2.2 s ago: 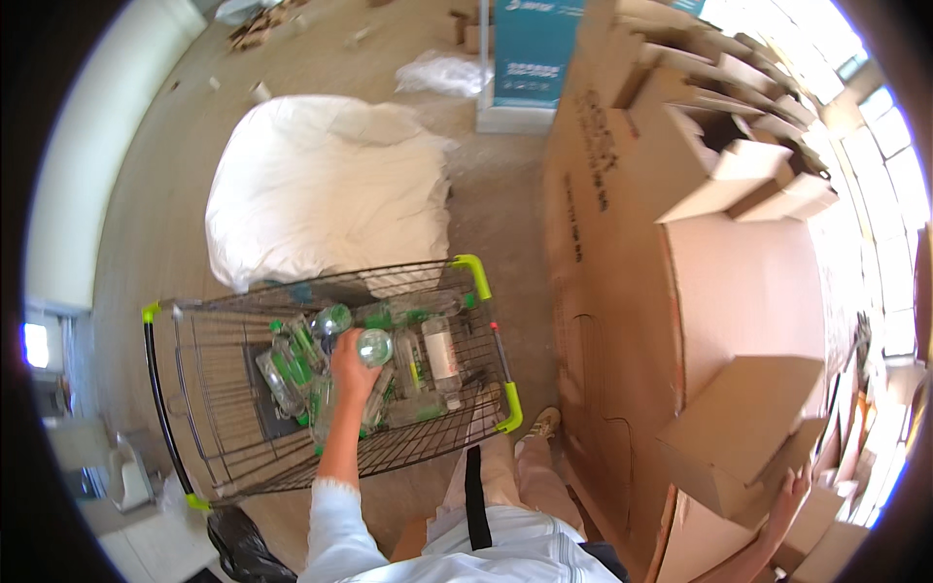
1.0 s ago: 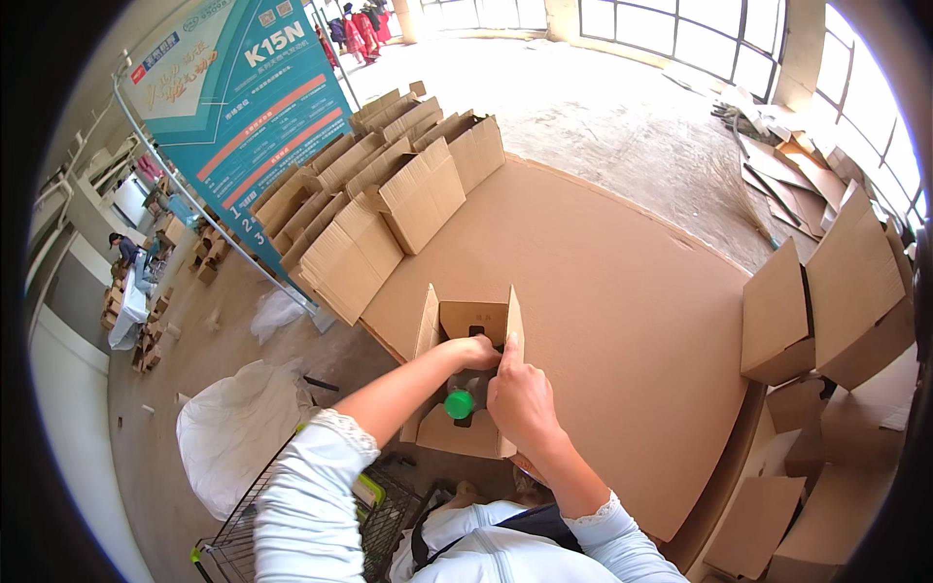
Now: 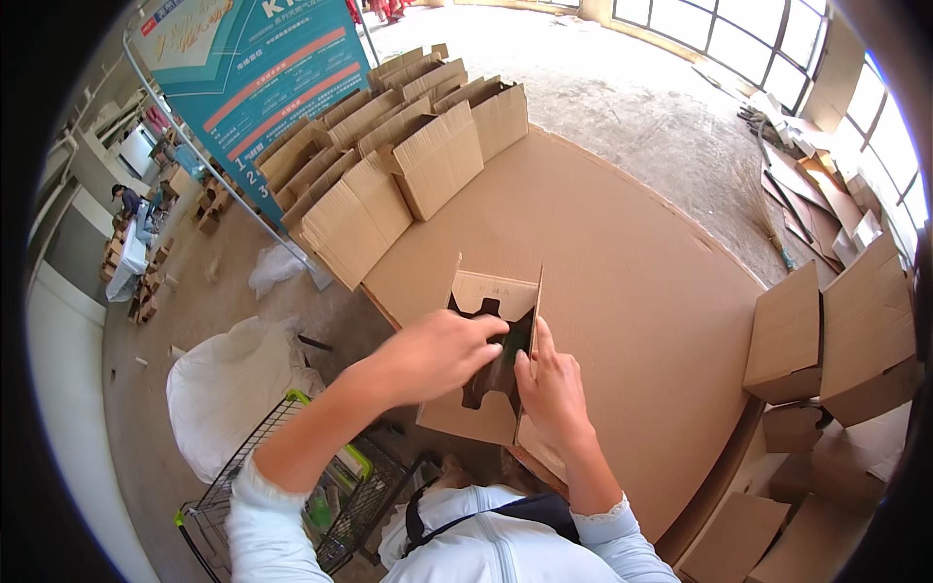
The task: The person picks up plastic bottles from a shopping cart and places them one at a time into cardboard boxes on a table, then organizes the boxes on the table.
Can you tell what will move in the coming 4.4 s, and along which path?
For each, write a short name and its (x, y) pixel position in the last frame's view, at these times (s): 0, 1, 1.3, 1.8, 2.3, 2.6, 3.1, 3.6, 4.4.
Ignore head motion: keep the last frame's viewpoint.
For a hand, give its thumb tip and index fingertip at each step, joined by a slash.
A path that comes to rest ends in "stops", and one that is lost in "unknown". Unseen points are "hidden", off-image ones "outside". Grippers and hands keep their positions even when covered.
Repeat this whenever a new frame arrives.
small open cardboard box: (484, 354) (510, 191) (520, 141) (513, 137) stops
open cardboard box: (869, 331) (869, 331) (869, 331) (869, 331) (869, 331) (865, 336) (654, 299) (564, 390) (613, 355)
left hand: (478, 344)/(474, 337) (472, 240)/(467, 211) (421, 286)/(424, 260) (404, 326)/(409, 312) (505, 419)/(514, 399) (491, 438)/(498, 416) (507, 430)/(507, 371) (526, 442)/(525, 425) (354, 492)/(354, 498)
right hand: (520, 360)/(539, 322) (501, 263)/(549, 227) (518, 199)/(552, 175) (482, 272)/(480, 256) (847, 286)/(864, 271) (892, 318)/(896, 321) (636, 423)/(638, 426) (617, 414)/(640, 374) (631, 373)/(643, 350)

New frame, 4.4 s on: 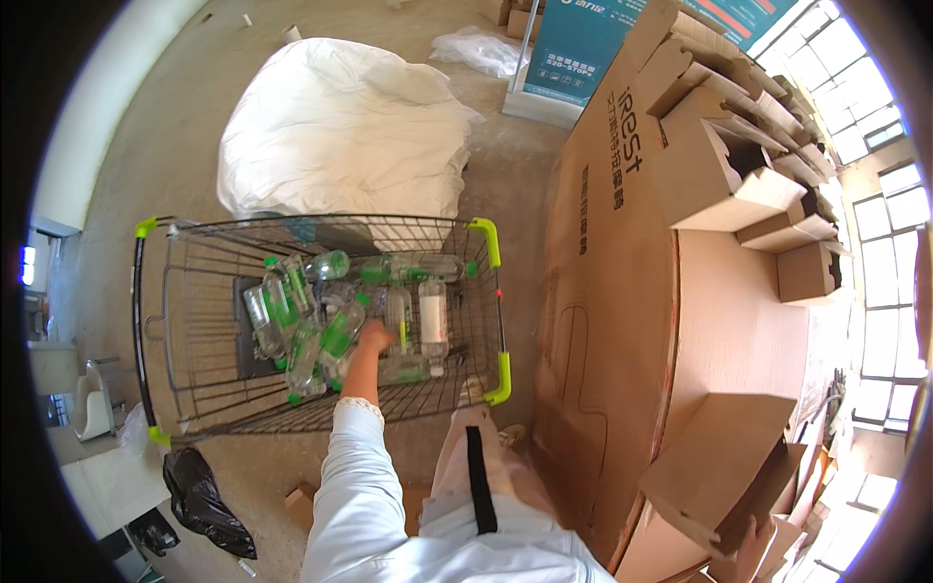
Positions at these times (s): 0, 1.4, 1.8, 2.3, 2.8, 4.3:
open cardboard box: (722, 474) (732, 475) (729, 483) (734, 467) (723, 414) (787, 272)
clear plastic bottle with green cap: (397, 321) (767, 551) (712, 481) (717, 482) (690, 414) hidden
left hand: (389, 334)/(381, 338) (775, 535)/(768, 508) (735, 477)/(723, 437) (739, 459)/(746, 439) (651, 449)/(682, 403) (688, 313)/(690, 299)
right hand: (752, 517)/(760, 508) (736, 510)/(730, 512) (722, 514)/(720, 512) (730, 495)/(727, 487) (649, 464)/(693, 437) (761, 556)/(767, 568)

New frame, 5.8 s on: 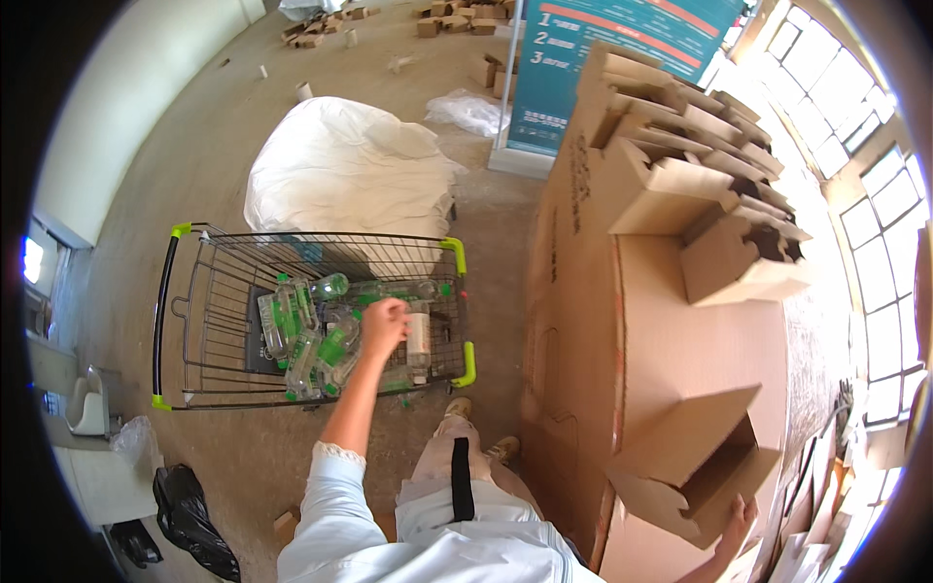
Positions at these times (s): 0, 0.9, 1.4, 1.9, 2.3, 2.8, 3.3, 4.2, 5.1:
open cardboard box: (697, 466) (692, 484) (693, 451) (701, 449) (702, 447) (681, 433) (667, 277) (676, 243) (676, 243)
clear plastic bottle with green label: (338, 341) (358, 300) (736, 418) (674, 456) (656, 458) (671, 445) (646, 287) (646, 249) hidden
left hand: (410, 312)/(412, 311) (363, 330)/(351, 302) (700, 318)/(718, 345) (679, 464)/(681, 415) (667, 444)/(680, 425) (601, 470)/(636, 415) (596, 300)/(608, 268) (572, 279)/(575, 244) (300, 343)/(288, 342)
right hand: (738, 500)/(740, 495) (737, 510)/(746, 505) (718, 489)/(715, 491) (711, 485)/(707, 483) (709, 480)/(717, 468) (607, 488)/(646, 459) (604, 340)/(642, 334) (604, 354)/(625, 325) (522, 447)/(527, 424)

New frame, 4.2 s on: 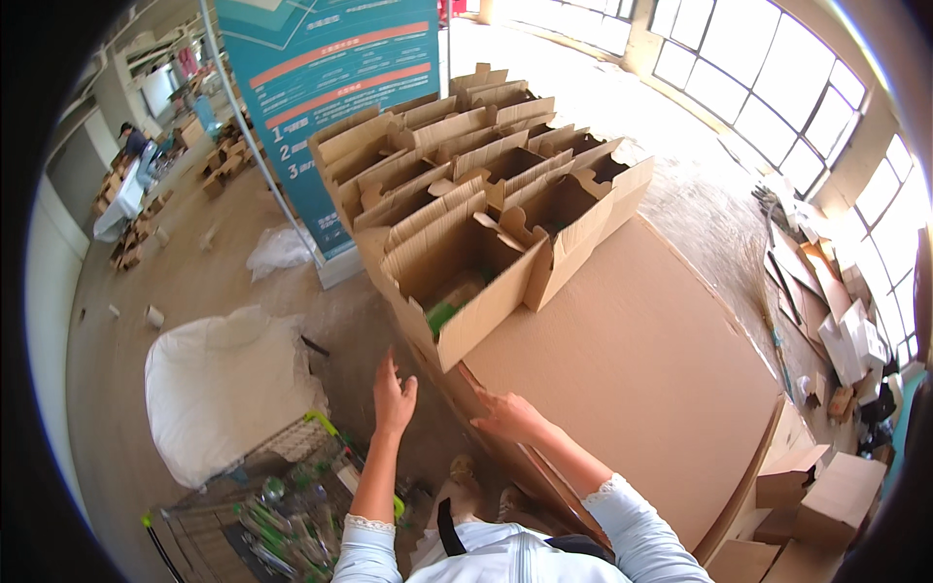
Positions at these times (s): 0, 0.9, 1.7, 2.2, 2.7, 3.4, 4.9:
open cardboard box: (841, 500) (841, 500) (841, 500) (841, 500) (842, 507) (661, 438) (703, 452)
clear plastic bottle with green label: hidden (266, 557) (262, 544) hidden hidden (456, 415) hidden
left hand: (409, 381)/(390, 352) (289, 547)/(281, 552) (282, 543)/(280, 554) (335, 422)/(338, 410) (493, 395)/(488, 375) (424, 473)/(446, 365) (526, 434)/(532, 384)
right hand: (476, 425)/(479, 385) (473, 533)/(465, 512) (458, 552)/(457, 529) (643, 516)/(650, 501) (853, 507)/(861, 511) (693, 495)/(697, 500) (704, 478)/(731, 456)

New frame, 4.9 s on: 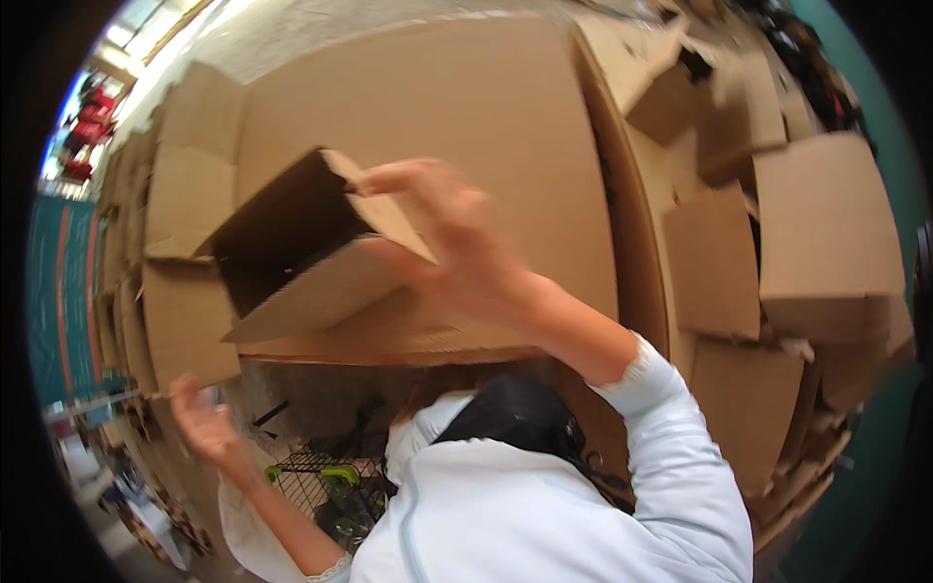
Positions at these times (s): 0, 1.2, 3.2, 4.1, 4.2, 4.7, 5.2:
open cardboard box: (309, 248) (230, 304) (205, 313) stops
small narrow cardboard box: (668, 90) (668, 90) (668, 90) (668, 90) (668, 90) (675, 93) (489, 88)
clear plastic bottle with green label: hidden hidden (385, 521) hidden hidden hidden (208, 499)
left hand: (219, 403)/(180, 378) (288, 391)/(247, 382) (394, 504)/(394, 506) (278, 419)/(268, 412) (254, 413)/(243, 404) (196, 413)/(188, 396) (186, 503)/(174, 440)
right hand: (373, 257)/(359, 197) (293, 258)/(284, 241) (363, 388)/(358, 376) (646, 268)/(661, 239) (713, 222)/(734, 194) (673, 105)/(688, 74) (531, 186)/(529, 187)

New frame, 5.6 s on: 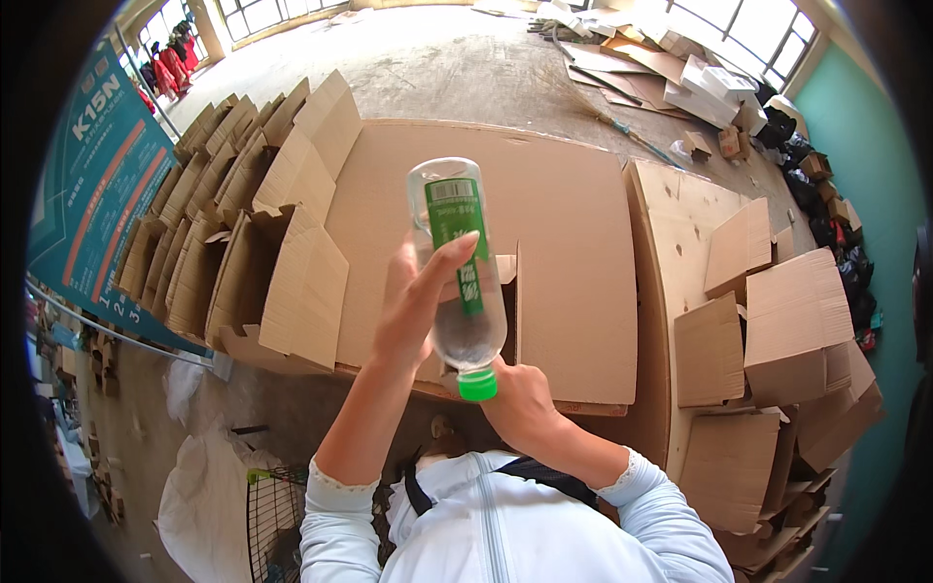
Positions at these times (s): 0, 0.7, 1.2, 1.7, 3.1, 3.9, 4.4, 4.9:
small narrow cardboard box: (499, 306) (515, 344) (492, 343) (487, 334) (402, 226) (342, 180) (335, 183) hidden
clear plastic bottle with green label: (459, 274) (504, 305) (470, 341) (470, 343) (416, 233) (353, 186) hidden hidden
left hand: (471, 241)/(461, 217) (533, 307)/(471, 262) (499, 339)/(440, 310) (485, 313)/(440, 284) (389, 298)/(367, 267) (340, 430)/(325, 410) (346, 567)/(335, 562) (377, 570)/(378, 579)
right hand: (489, 386)/(491, 382) (526, 308)/(531, 282) (519, 318)/(526, 282) (508, 318)/(518, 277) (426, 297)/(443, 237) (375, 242)/(377, 196) (407, 293)/(394, 281) (443, 379)/(438, 366)

